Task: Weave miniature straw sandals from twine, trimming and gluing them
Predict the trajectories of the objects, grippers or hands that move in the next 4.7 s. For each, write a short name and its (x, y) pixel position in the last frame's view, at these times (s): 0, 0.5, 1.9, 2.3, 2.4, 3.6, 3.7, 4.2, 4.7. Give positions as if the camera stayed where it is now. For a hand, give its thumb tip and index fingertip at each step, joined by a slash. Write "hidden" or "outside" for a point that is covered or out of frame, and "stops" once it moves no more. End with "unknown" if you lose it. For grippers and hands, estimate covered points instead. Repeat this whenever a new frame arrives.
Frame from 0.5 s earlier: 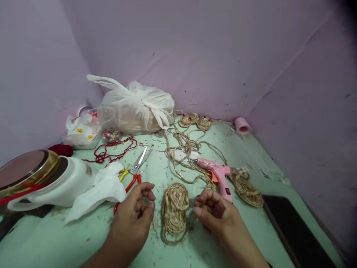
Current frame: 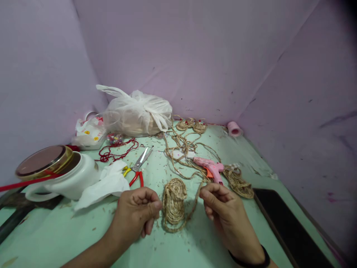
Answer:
woven twine sandal with trailing cord: (174, 202) (174, 202) (174, 202) (174, 202) (174, 202) (177, 205) (177, 205) (179, 201) (180, 210)
left hand: (165, 201)/(158, 211) (158, 193)/(142, 217) (144, 203)/(148, 201) (160, 190)/(165, 188) (164, 187)/(168, 193) (163, 192)/(168, 195) (164, 191)/(168, 193) (164, 187)/(169, 191) (167, 192)/(172, 197)
right hand: (199, 191)/(203, 194) (202, 185)/(203, 202) (199, 187)/(196, 182) (185, 193)/(184, 179) (181, 201)/(179, 184) (176, 188)/(171, 189) (177, 188)/(171, 190) (184, 186)/(183, 172) (177, 195)/(175, 183)

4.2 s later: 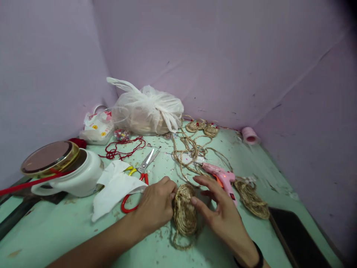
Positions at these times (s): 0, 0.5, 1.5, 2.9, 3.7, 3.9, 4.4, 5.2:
woven twine sandal with trailing cord: (185, 211) (186, 222) (182, 215) (179, 219) (181, 219) (184, 220) (187, 223) (188, 230)
left hand: (170, 193)/(175, 198) (173, 200)/(179, 206) (177, 212)/(177, 212) (171, 208)/(176, 216) (170, 210)/(168, 216) (166, 212)/(166, 216) (169, 214)/(170, 219) (175, 217)/(186, 217)
right hand: (192, 197)/(193, 181) (185, 206)/(182, 191) (179, 223)/(181, 228) (180, 212)/(175, 213) (180, 211)/(176, 214) (196, 200)/(195, 194) (186, 206)/(185, 196) (183, 210)/(186, 207)

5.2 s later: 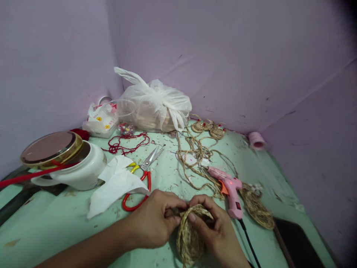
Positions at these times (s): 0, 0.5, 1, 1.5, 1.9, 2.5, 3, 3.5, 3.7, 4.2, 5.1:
woven twine sandal with trailing cord: (190, 235) (189, 239) (185, 240) (189, 238) (195, 247) (193, 239) (187, 224) (189, 219) (188, 217) (191, 223) (191, 227)
left hand: (178, 220)/(189, 222) (177, 221)/(181, 226) (171, 217)/(173, 221) (174, 213)/(179, 225) (175, 220)/(177, 228) (182, 217)/(179, 232) (182, 201)/(177, 216) (183, 203)/(181, 207) (182, 201)/(179, 207) (187, 205)/(182, 206) (188, 211)/(186, 210)
right hand: (187, 214)/(190, 211) (187, 216)/(188, 215) (183, 217)/(183, 212) (187, 218)/(185, 202) (189, 225)/(184, 203) (189, 220)/(185, 200) (192, 218)/(193, 197) (201, 208)/(198, 195) (213, 193)/(206, 196) (199, 212)/(195, 207) (197, 207)/(193, 211)

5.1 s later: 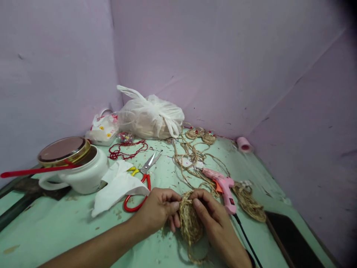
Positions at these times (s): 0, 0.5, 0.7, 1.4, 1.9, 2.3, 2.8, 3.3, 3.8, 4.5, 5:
woven twine sandal with trailing cord: (190, 219) (187, 220) (186, 220) (188, 220) (189, 226) (188, 213) (188, 211) (188, 211) (188, 211) (190, 216) (185, 221)
left hand: (186, 203)/(184, 205) (178, 205)/(178, 220) (180, 204)/(177, 221) (184, 206)/(184, 216) (184, 211)/(186, 223) (180, 199)/(179, 209) (179, 200)/(180, 206) (179, 200)/(180, 207) (181, 201)/(181, 209) (186, 201)/(183, 206) (185, 206)/(181, 210)
right hand: (194, 200)/(191, 205) (189, 203)/(189, 210) (188, 203)/(189, 210) (189, 208)/(184, 205) (193, 210)/(184, 205) (209, 192)/(202, 185) (195, 199)/(196, 198) (197, 201)/(194, 196) (205, 192)/(203, 190) (201, 203)/(192, 196) (195, 207)/(195, 207)

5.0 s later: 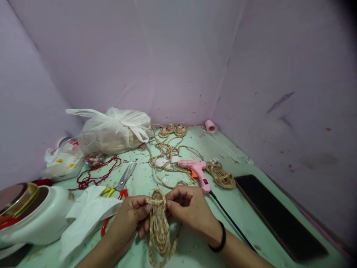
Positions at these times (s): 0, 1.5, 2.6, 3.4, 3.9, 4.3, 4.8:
left hand: (159, 208)/(158, 212) (156, 205)/(157, 212) (155, 212)/(156, 226) (150, 211)/(155, 221) (149, 211)/(152, 224) (152, 211)/(157, 219) (153, 213)/(159, 222)
right hand: (165, 205)/(165, 205) (165, 196)/(169, 202) (163, 207)/(157, 206) (152, 243)/(164, 232) (171, 236)/(169, 240) (164, 224)/(159, 221) (159, 229)/(155, 224)

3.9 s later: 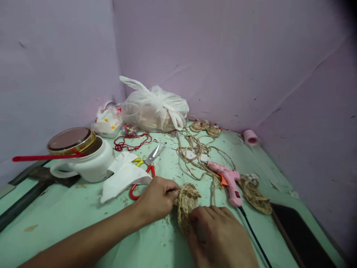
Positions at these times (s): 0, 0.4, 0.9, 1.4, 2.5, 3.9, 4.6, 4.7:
pink hot glue gun: (228, 176) (228, 176) (228, 176) (228, 176) (230, 176) (217, 171) (216, 186) (214, 187)
left hand: (177, 194)/(177, 206) (179, 194)/(182, 204) (182, 197)/(185, 208) (186, 191)/(181, 195) (184, 191)/(180, 195) (190, 190)/(186, 195) (186, 193)/(184, 201) (187, 194)/(184, 202)
right hand: (194, 225)/(193, 228) (190, 212)/(185, 207) (188, 214)/(185, 208) (243, 174)/(239, 175) (230, 188)/(239, 194) (202, 189)/(201, 175) (195, 196)/(198, 198) (194, 197)/(195, 199)

